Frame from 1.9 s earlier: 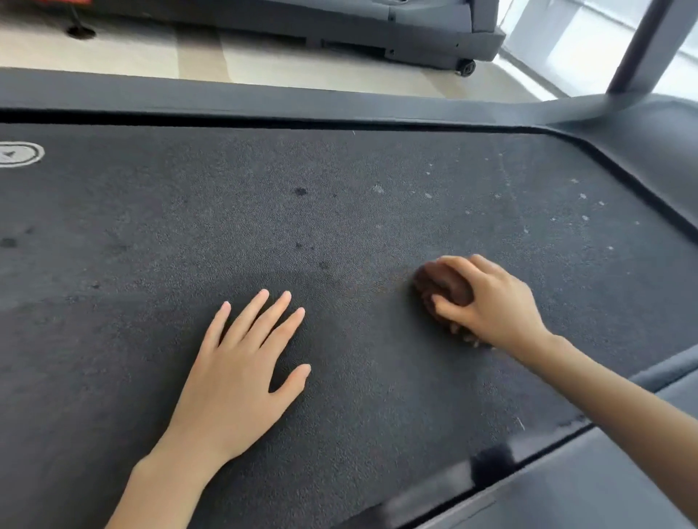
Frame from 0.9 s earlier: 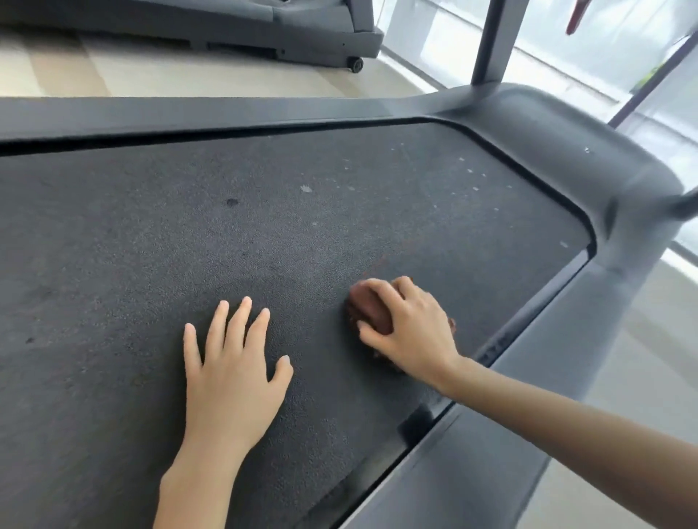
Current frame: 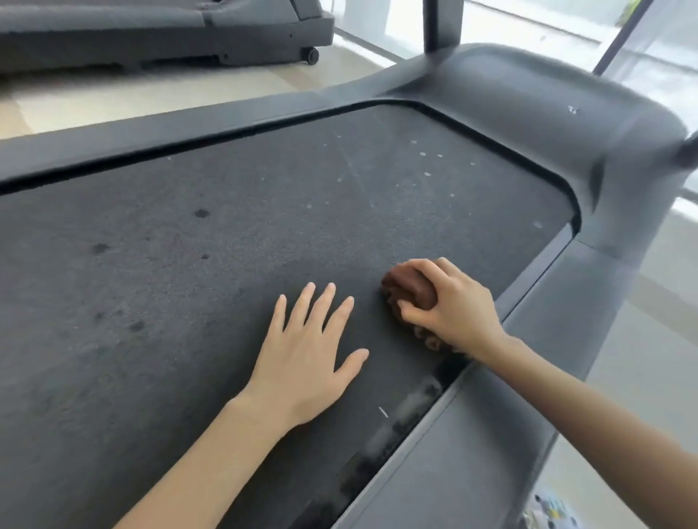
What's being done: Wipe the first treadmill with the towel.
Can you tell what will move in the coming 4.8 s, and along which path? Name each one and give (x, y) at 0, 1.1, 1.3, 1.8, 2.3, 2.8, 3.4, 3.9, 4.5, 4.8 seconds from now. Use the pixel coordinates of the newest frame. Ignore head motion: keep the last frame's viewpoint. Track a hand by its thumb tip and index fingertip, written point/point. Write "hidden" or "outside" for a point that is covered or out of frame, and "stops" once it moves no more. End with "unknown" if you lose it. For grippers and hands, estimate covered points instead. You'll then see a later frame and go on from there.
brown towel: (414, 292) (451, 291) (425, 216) (417, 275) (357, 255) (311, 246) (353, 226) (369, 221) (475, 245) (489, 211)
left hand: (361, 342)/(347, 285) (408, 327)/(382, 302) (366, 311)/(338, 283) (343, 320)/(304, 301) (340, 321)/(301, 302) (304, 317)/(270, 303) (306, 315)/(270, 304) (315, 318)/(269, 306) (412, 283)/(379, 259) (453, 249)/(424, 223)
right hand: (399, 299)/(403, 263) (453, 308)/(429, 280) (412, 221)/(411, 197) (412, 293)/(384, 264) (344, 265)/(340, 236) (295, 256)/(293, 226) (339, 237)/(340, 209) (353, 228)/(361, 203) (464, 254)/(461, 229) (477, 215)/(486, 195)

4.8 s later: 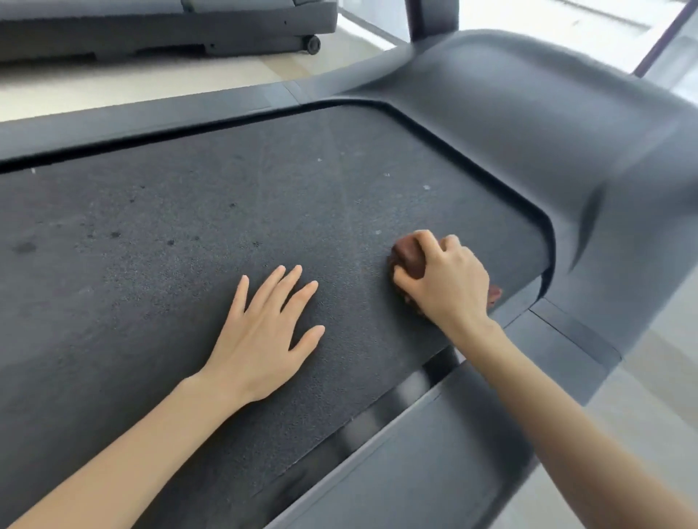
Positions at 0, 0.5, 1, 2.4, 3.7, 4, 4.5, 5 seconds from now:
brown towel: (416, 260) (496, 238) (481, 263) (464, 406) (410, 275) (485, 211) (483, 193) (489, 197)
left hand: (319, 325)/(313, 274) (328, 320)/(318, 279) (327, 321)/(318, 280) (289, 408)/(300, 353) (330, 315)/(338, 268) (333, 320)/(337, 284) stops
right hand: (396, 264)/(416, 237) (477, 242)/(502, 225) (462, 269)/(478, 240) (434, 409)/(453, 372) (394, 284)/(401, 255) (466, 211)/(482, 195) (466, 193)/(482, 178) (472, 196)/(494, 185)

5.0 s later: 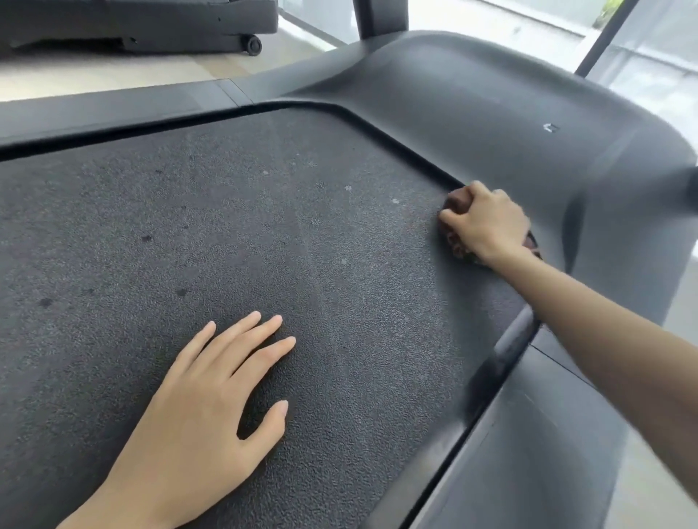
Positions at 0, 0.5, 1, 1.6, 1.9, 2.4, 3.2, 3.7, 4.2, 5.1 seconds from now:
brown towel: (462, 210) (424, 203) (392, 225) (326, 274) (276, 308) (286, 289) outside outside hidden hidden
left hand: (285, 404)/(297, 347) (284, 404)/(297, 349) (260, 410)/(278, 353) outside/(126, 433) (102, 528)/(125, 430) outside unknown
right hand: (444, 210)/(466, 196) (408, 206)/(424, 188) (371, 228)/(386, 209) (297, 280)/(319, 252) (222, 330)/(217, 291) (256, 298)/(280, 257) outside outside unknown

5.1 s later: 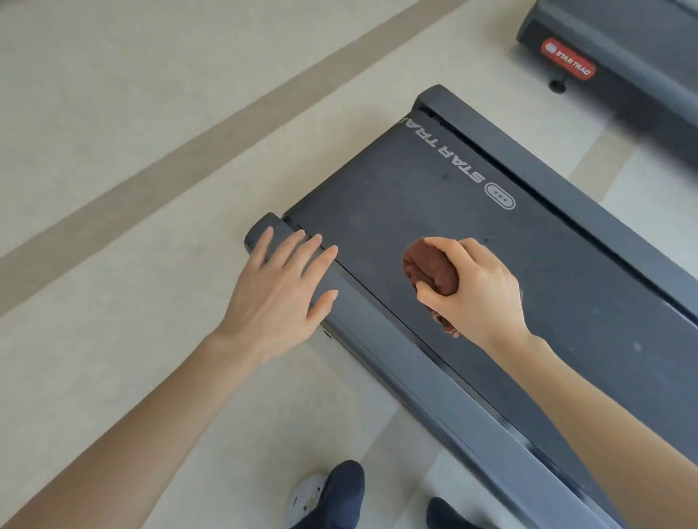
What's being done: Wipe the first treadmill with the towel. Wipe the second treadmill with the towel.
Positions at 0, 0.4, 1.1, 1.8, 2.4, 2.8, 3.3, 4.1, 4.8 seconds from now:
brown towel: (435, 274) (463, 84) hidden hidden hidden outside outside outside outside
left hand: (329, 289)/(321, 255) (208, 96)/(238, 61) unknown
right hand: (422, 282)/(424, 246) (439, 113)/(445, 15) unknown

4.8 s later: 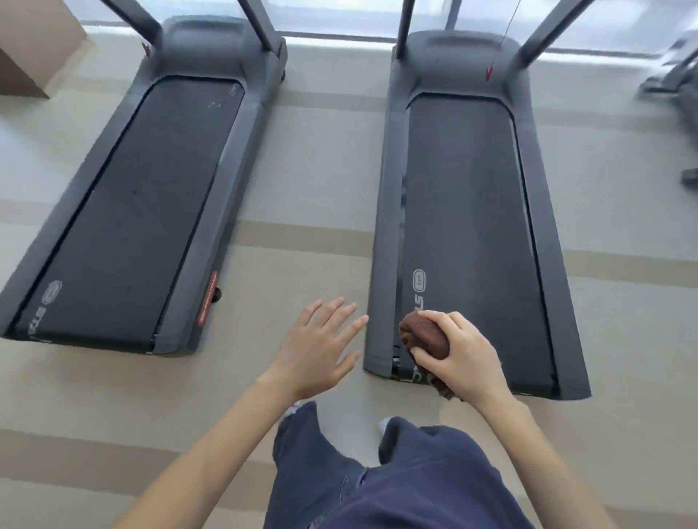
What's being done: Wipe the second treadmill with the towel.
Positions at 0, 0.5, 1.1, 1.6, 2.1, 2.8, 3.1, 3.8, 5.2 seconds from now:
brown towel: (428, 339) (370, 326) (432, 263) (429, 271) (426, 317) (421, 339) (458, 338) (484, 341) (469, 307)
left hand: (357, 348)/(360, 316) (294, 289)/(317, 265) (380, 228)/(406, 220) (384, 217)/(407, 219) (394, 272)/(410, 273) (421, 312)/(436, 309) (421, 311)/(436, 308) (421, 311)/(435, 308) (424, 276)/(435, 272)
right hand: (414, 349)/(417, 316) (355, 330)/(374, 304) (418, 261)/(446, 249) (417, 265)/(445, 266) (421, 310)/(437, 315) (417, 331)/(428, 338) (457, 330)/(466, 339) (482, 333)/(493, 344) (466, 301)/(478, 305)

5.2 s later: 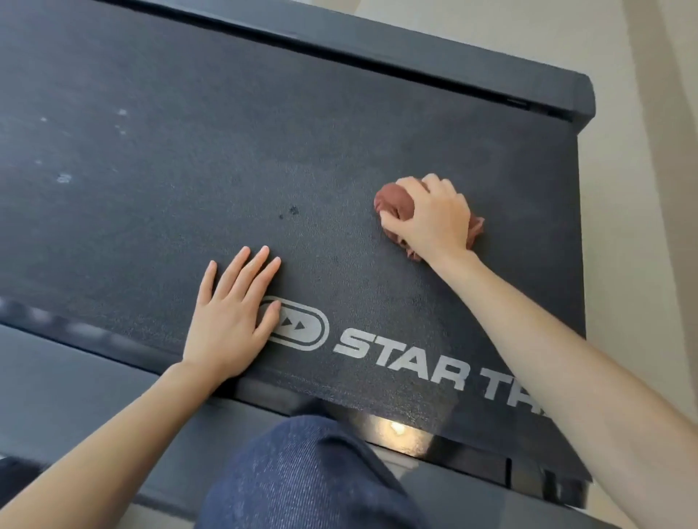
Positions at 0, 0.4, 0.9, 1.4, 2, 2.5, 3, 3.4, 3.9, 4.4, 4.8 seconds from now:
brown towel: (399, 207) (357, 337) (327, 227) (322, 168) (326, 153) (280, 143) (165, 253) (174, 203) (186, 169) (204, 122) (57, 219)
left hand: (277, 301)/(274, 262) (276, 302)/(275, 264) (185, 283)/(191, 244) (186, 283)/(194, 243) (185, 283)/(195, 240) (81, 256)/(107, 217) (86, 255)/(116, 219) (70, 260)/(109, 209) (91, 261)/(101, 205) outside outside/(8, 187)
right hand: (385, 209)/(400, 185) (334, 352)/(340, 316) (310, 230)/(326, 205) (305, 166)/(327, 146) (307, 150)/(332, 130) (262, 138)/(285, 118) (154, 270)/(151, 236) (156, 209)/(178, 175) (169, 169)/(190, 141) (187, 125)/(207, 98) (46, 235)/(52, 200)

